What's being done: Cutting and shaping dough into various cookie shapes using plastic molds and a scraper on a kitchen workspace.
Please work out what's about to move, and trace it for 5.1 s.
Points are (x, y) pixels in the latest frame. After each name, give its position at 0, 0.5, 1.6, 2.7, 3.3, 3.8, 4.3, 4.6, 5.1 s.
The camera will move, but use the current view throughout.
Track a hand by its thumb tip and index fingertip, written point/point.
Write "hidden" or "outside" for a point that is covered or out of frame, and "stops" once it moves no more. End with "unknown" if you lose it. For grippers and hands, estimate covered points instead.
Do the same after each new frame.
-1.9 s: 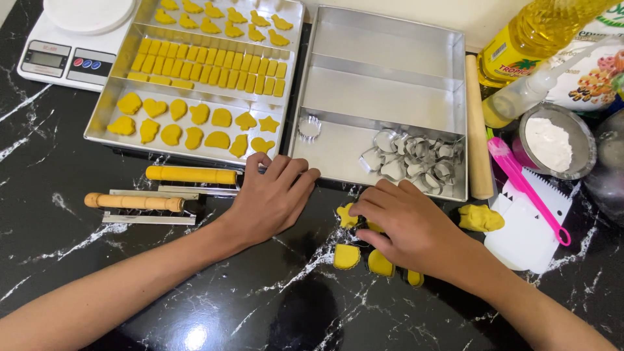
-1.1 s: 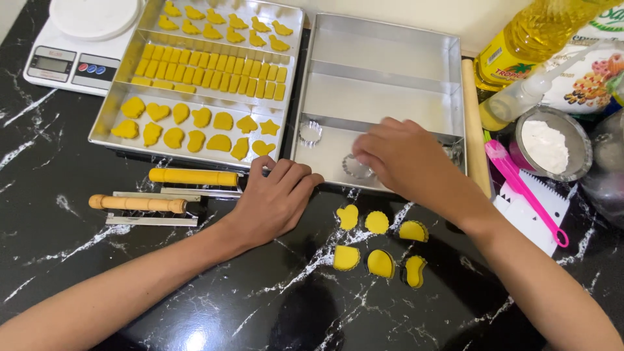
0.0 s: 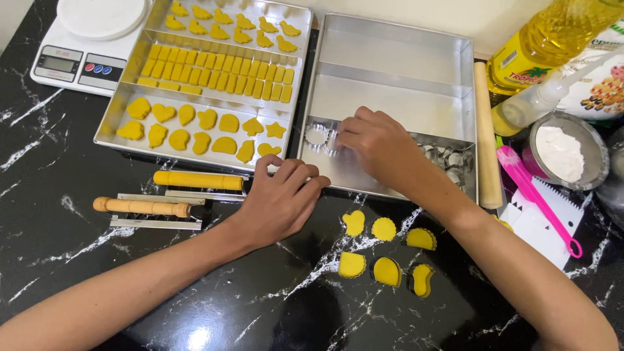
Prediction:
fluted fan-shaped metal cookie cutter: (352, 265) (352, 265) (349, 266) (339, 172) (335, 172) (311, 159) (312, 153) stops
left hand: (312, 195)/(324, 181) (308, 193)/(325, 180) (322, 199)/(329, 188) (311, 187)/(314, 164) (308, 180)/(305, 147) (304, 178)/(303, 142) (306, 179)/(303, 143) (304, 183)/(311, 153) (339, 246)/(352, 235)
right hand: (352, 147)/(342, 148) (349, 146)/(344, 144) (359, 291)/(337, 256) (359, 177)/(329, 172) (348, 185)/(341, 175) (333, 166)/(325, 162) (324, 163)/(323, 155) (344, 173)/(345, 161) (393, 294)/(379, 253)

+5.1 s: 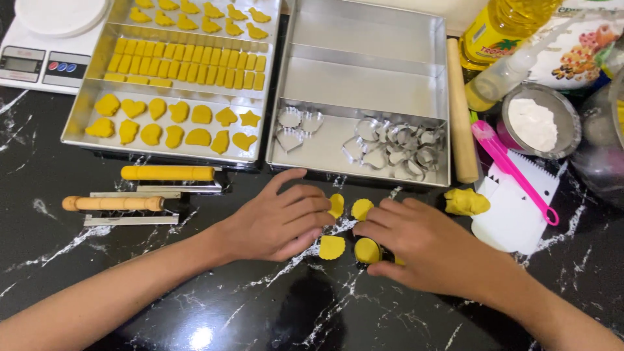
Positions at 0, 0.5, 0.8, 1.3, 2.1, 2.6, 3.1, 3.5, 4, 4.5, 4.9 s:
arch-shaped metal cookie cutter: (367, 251) (369, 253) (363, 187) (322, 149) (302, 156) stops
fluted half-moon metal cookie cutter: (399, 218) (399, 218) (399, 218) (399, 218) (399, 218) (399, 218) (399, 218) (399, 218) (409, 222) (404, 198) (369, 176)
left hand: (318, 232)/(331, 221) (320, 239)/(332, 229) (296, 182)/(298, 162) (292, 178)/(291, 151) (288, 175)/(288, 141) (288, 176)/(289, 143) (297, 185)/(302, 157) (343, 235)/(351, 212) (400, 238)/(410, 211) (396, 212)/(408, 189) (333, 159)/(346, 140)
right hand: (375, 276)/(359, 237) (369, 271)/(358, 242) (356, 207)/(358, 175) (323, 147)/(323, 130) (316, 165)/(314, 152) (312, 162)/(305, 157) (349, 179)/(348, 168) (419, 235)/(408, 214) (451, 247)/(445, 228) (448, 240)/(441, 219) (419, 222)/(411, 200)

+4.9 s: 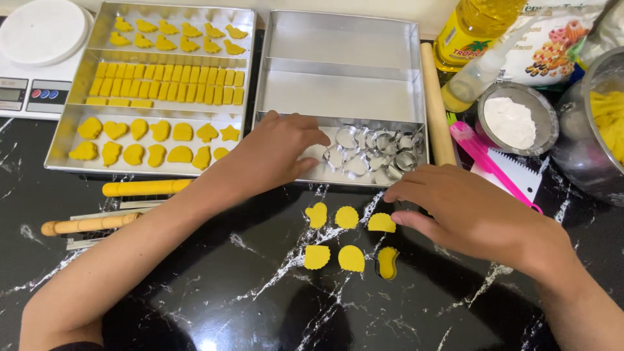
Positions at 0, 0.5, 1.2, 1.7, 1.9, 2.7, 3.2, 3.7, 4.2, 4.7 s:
fluted half-moon metal cookie cutter: (349, 178) (314, 158) (297, 149) (298, 148) (298, 148) (292, 147) (290, 146) (292, 148) (294, 149) (297, 150)
left hand: (312, 164)/(324, 145) (294, 160)/(314, 149) (276, 147)/(276, 144) (270, 142)/(273, 145) (269, 143)/(274, 146) (271, 142)/(274, 144) (269, 144)/(268, 144) (270, 148)/(274, 137) (314, 188)/(321, 170) (324, 212)/(336, 187)
right hand: (396, 221)/(390, 200) (371, 214)/(369, 191) (307, 164)/(304, 153) (303, 158)/(301, 142) (304, 154)/(300, 143) (300, 154)/(296, 143) (301, 151)/(308, 147) (302, 154)/(308, 142) (382, 230)/(379, 210) (396, 286)/(378, 246)

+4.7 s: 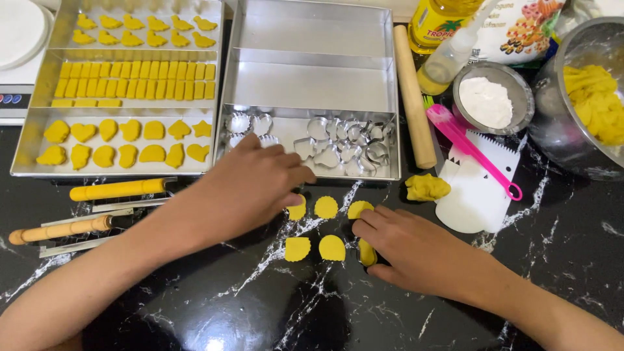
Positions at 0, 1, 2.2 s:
bean-shaped metal cookie cutter: (367, 252) (275, 137) (275, 137)
left hand: (297, 205)/(310, 179) (252, 161)/(253, 155) (261, 161)/(255, 152)
right hand: (375, 275)/(357, 236) (309, 136)/(271, 132) (306, 141)/(277, 132)

